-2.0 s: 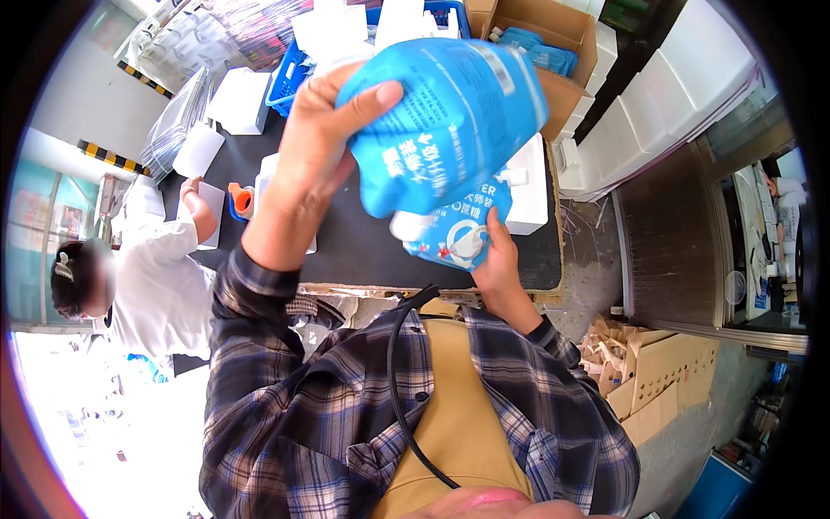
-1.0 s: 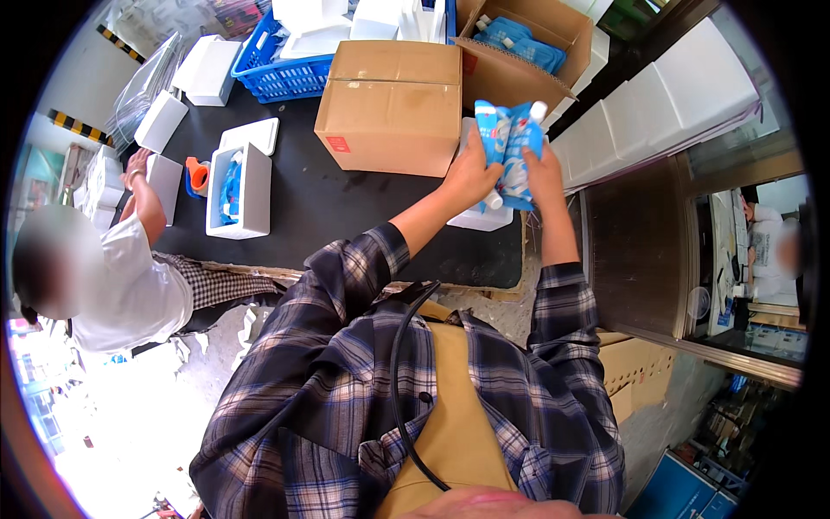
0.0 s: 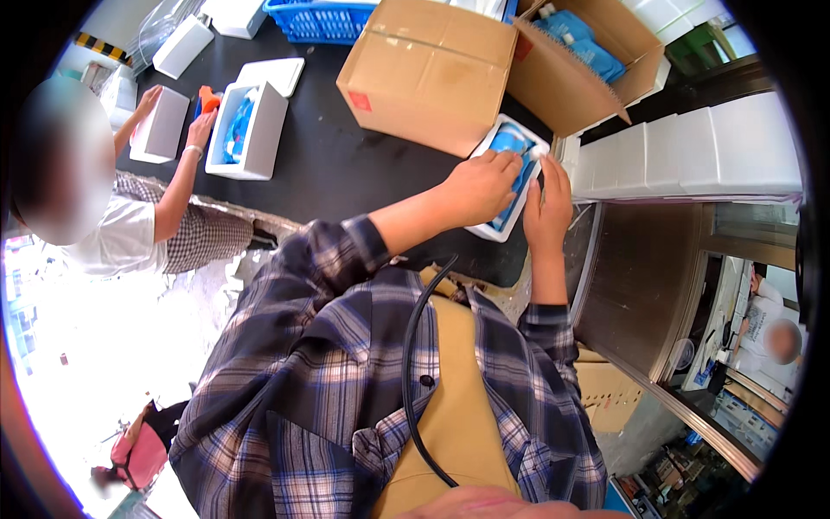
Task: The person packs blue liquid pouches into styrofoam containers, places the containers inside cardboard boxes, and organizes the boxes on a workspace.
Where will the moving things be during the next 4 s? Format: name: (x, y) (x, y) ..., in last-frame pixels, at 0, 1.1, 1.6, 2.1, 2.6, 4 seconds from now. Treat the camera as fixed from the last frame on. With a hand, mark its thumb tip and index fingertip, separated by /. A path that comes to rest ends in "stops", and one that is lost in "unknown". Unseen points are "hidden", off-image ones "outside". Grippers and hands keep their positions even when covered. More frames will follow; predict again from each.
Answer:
blue spouted pouch: (502, 149) (310, 142) (280, 109) (277, 124) stops
blue spouted pouch: (519, 166) (325, 149) (290, 118) (276, 122) stops
white styrofoam container: (506, 179) (308, 161) (283, 131) stops
white styrofoam container: hidden outside outside outside outside (321, 178)
stack of white styrofoam lids: hidden hidden outside outside outside (308, 152)
sealed cardboard box: (428, 71) (428, 71) (428, 71) (428, 71) (428, 71) (436, 129)
left hand: (507, 199)/(506, 159) (304, 186)/(314, 154) (278, 151)/(285, 119) (338, 10)/outside outside (279, 227)/(279, 219)
right hand: (530, 176)/(534, 162) (322, 183)/(340, 148) (334, 174)/(329, 160) (509, 216)/(520, 205) (512, 206)/(527, 192) (497, 219)/(490, 212)

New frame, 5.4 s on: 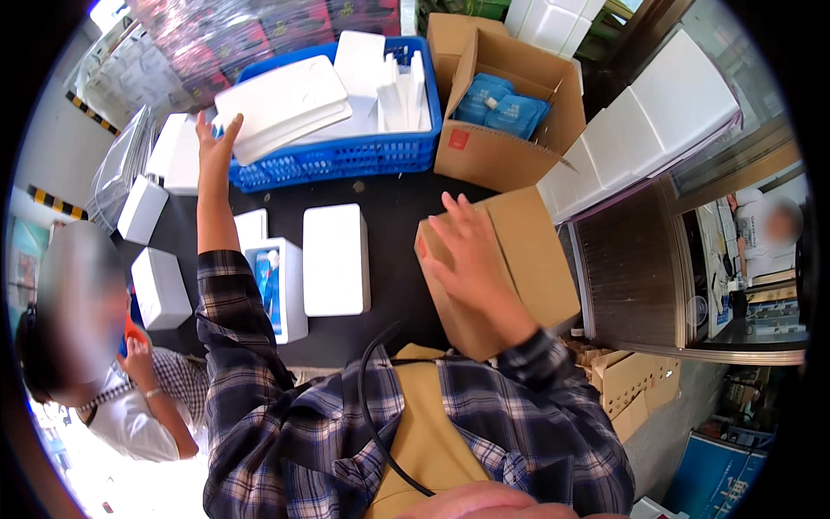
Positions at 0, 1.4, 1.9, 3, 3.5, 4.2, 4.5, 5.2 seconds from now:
white styrofoam container: (336, 259) (336, 259) (336, 259) (336, 259) (336, 259) (336, 259) (332, 270) (299, 243)
stack of white styrofoam lids: (283, 106) hidden hidden (323, 116) stops
blue spouted pouch: hidden (464, 107) (327, 117) (323, 244) (323, 248) (333, 247) (329, 256) (307, 248)
blue spouted pouch: hidden (541, 65) (404, 223) (359, 240) (359, 259) (351, 238) (350, 255) (325, 247)
left hand: (235, 117)/(202, 110) (537, 64)/(490, 65) (234, 119)/(259, 115) (326, 272)/(317, 239) (331, 282)/(322, 250) (366, 290)/(358, 257) (354, 290)/(347, 254) (359, 72)/(327, 59)
right hand: (431, 263)/(434, 223) (498, 120)/(570, 56) (453, 215)/(422, 192) (351, 232)/(363, 233) (357, 232)/(364, 240) (350, 265)/(347, 252) (363, 285)/(365, 251) (454, 321)/(488, 263)

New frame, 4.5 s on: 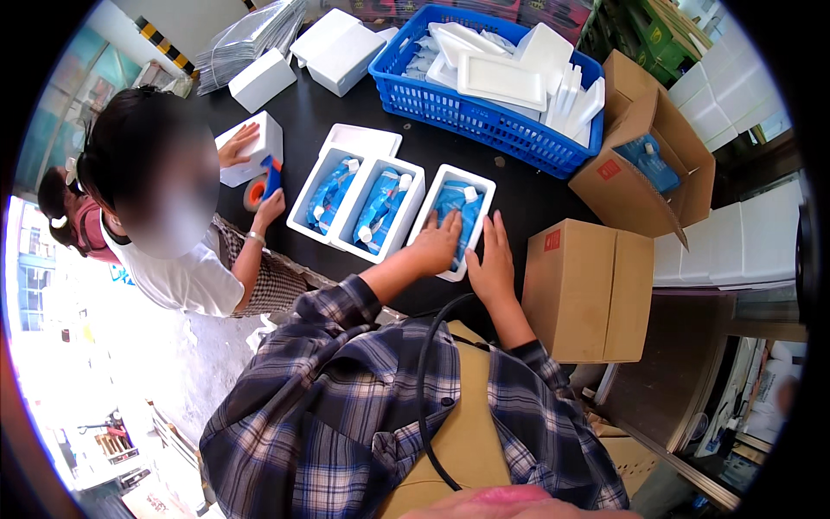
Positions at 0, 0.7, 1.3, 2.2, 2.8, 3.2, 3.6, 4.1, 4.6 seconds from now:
white styrofoam container: (450, 222) (418, 190) stops
blue spouted pouch: (449, 208) (429, 192) (412, 177) stops
blue spouted pouch: (467, 217) (446, 198) (426, 182) stops
white styrofoam container: (545, 54) (546, 57) (511, 28) (488, 231) stops
left hand: (448, 250)/(456, 214) (532, 58)/(505, 32) outside (556, 186)/(571, 160) (633, 163)/(642, 141) (625, 163)/(623, 157) (616, 142)/(625, 130) (613, 139)/(620, 120) (619, 154)/(624, 149)
right hand: (471, 249)/(487, 219) (542, 319)/(589, 281) (552, 306)/(599, 268) (590, 281)/(609, 252) (579, 283)/(600, 253) (593, 272)/(608, 247) (580, 267)/(594, 244) stops

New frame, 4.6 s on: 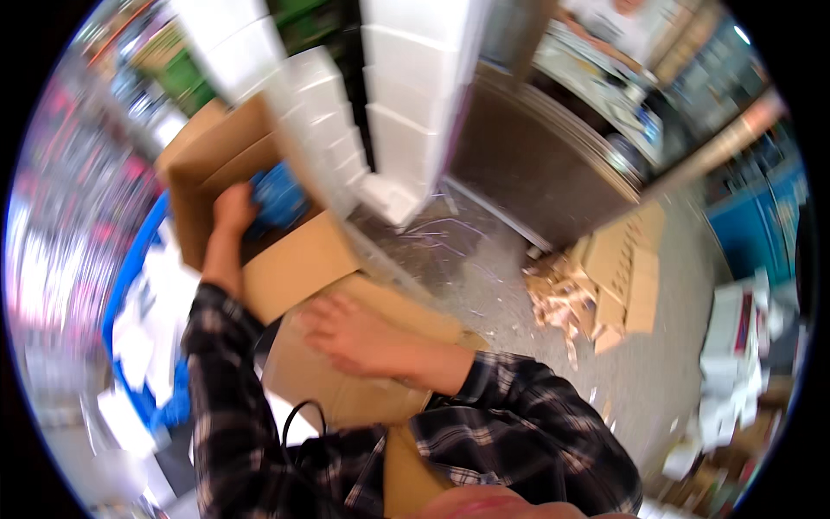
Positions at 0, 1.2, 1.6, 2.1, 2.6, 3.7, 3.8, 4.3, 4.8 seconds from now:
blue spouted pouch: hidden (152, 478) (231, 488) (229, 407) (237, 387) (246, 393) (243, 394) (246, 399) (258, 414)
blue spouted pouch: hidden (257, 454) (291, 461) (264, 399) (278, 412) (281, 413) (282, 418) (251, 398) (257, 389)
left hand: (255, 204)/(253, 193) outside/(146, 506) outside (229, 411)/(205, 393) (249, 398)/(232, 384) (264, 403)/(245, 393) (262, 402)/(243, 393) (270, 401)/(250, 393) (343, 428)/(297, 402)
right hand: (331, 361)/(308, 336) (290, 438)/(251, 415) (275, 438)/(242, 407) (262, 389)/(259, 372) (250, 392)/(244, 365) (267, 401)/(268, 393) (262, 402)/(259, 391) (268, 401)/(257, 382) (272, 389)/(255, 379)

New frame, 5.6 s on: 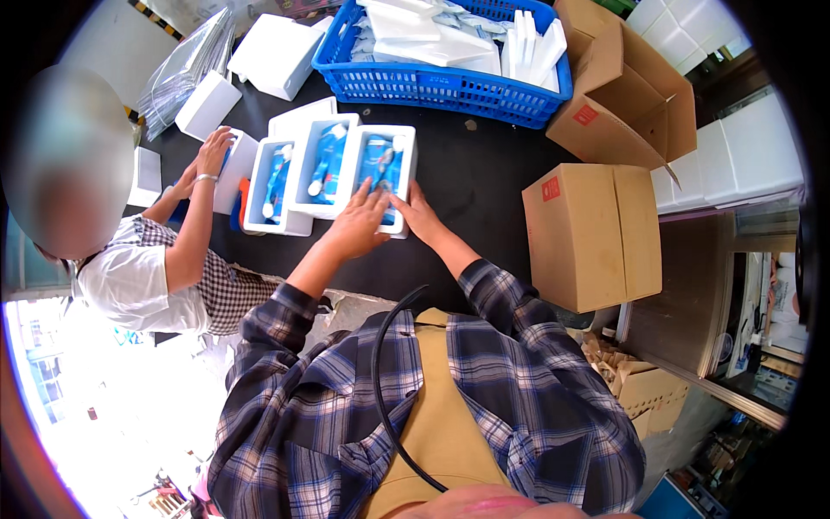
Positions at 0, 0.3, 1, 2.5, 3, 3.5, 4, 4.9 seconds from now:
sealed cardboard box: (593, 235) (593, 235) (593, 235) (593, 235) (605, 198) (598, 151) stops
blue spouted pouch: (373, 166) (363, 173) hidden (365, 181) stops
blue spouted pouch: (390, 171) (379, 179) hidden (380, 186) stops
white styrofoam container with lid: hidden hidden (501, 52) (444, 191) stops
open cardboard box with holes: (625, 101) (625, 101) (625, 101) (739, 128) (736, 317) (667, 334) (603, 273) (605, 269)
left hand: (385, 236)/(386, 194) (395, 224)/(389, 195) (493, 67)/(479, 77) (517, 301)/(537, 266) (573, 241)/(612, 225) (615, 285)/(616, 264) (575, 239)/(558, 213) (535, 257)/(531, 250)
right hand: (391, 196)/(398, 181) (499, 271)/(484, 258) (587, 282)/(599, 261) unknown

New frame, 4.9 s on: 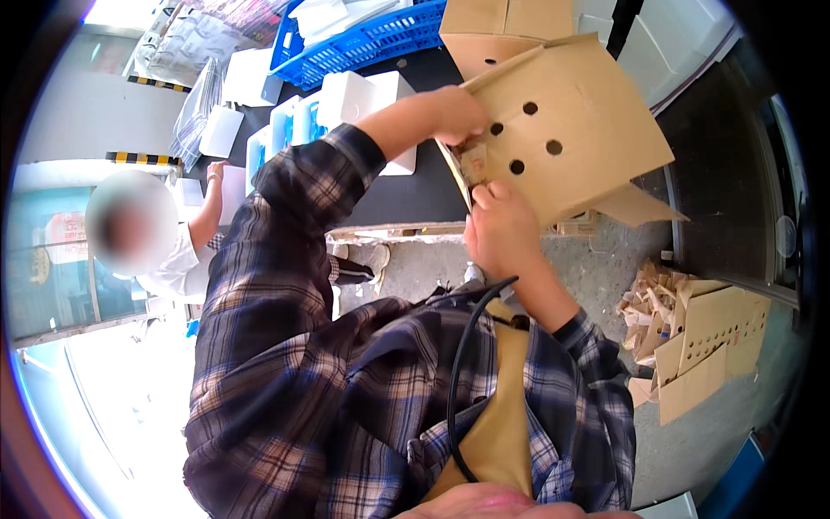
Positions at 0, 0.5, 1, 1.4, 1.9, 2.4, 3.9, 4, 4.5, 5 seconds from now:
open cardboard box with holes: (558, 132) (560, 137) (560, 158) (562, 183) (627, 193) (597, 236) (658, 377) (682, 384) (740, 341) (740, 341)
left hand: (461, 139)/(457, 135) (466, 146)/(460, 152) (518, 156)/(530, 170) (550, 194)/(561, 207) (356, 171)/(367, 165) (414, 172)/(439, 148) (601, 382)/(620, 361) (640, 387)/(653, 368) (727, 298)/(730, 277) (505, 276)/(506, 273)
right hand: (470, 223)/(477, 220) (479, 213)/(486, 206) (557, 194)/(582, 209) (588, 244)/(608, 269) (702, 245)/(694, 266) (588, 357)/(612, 346) (744, 411)/(734, 427) (757, 422)/(750, 433) (712, 426)/(722, 417) (734, 280)/(732, 261)

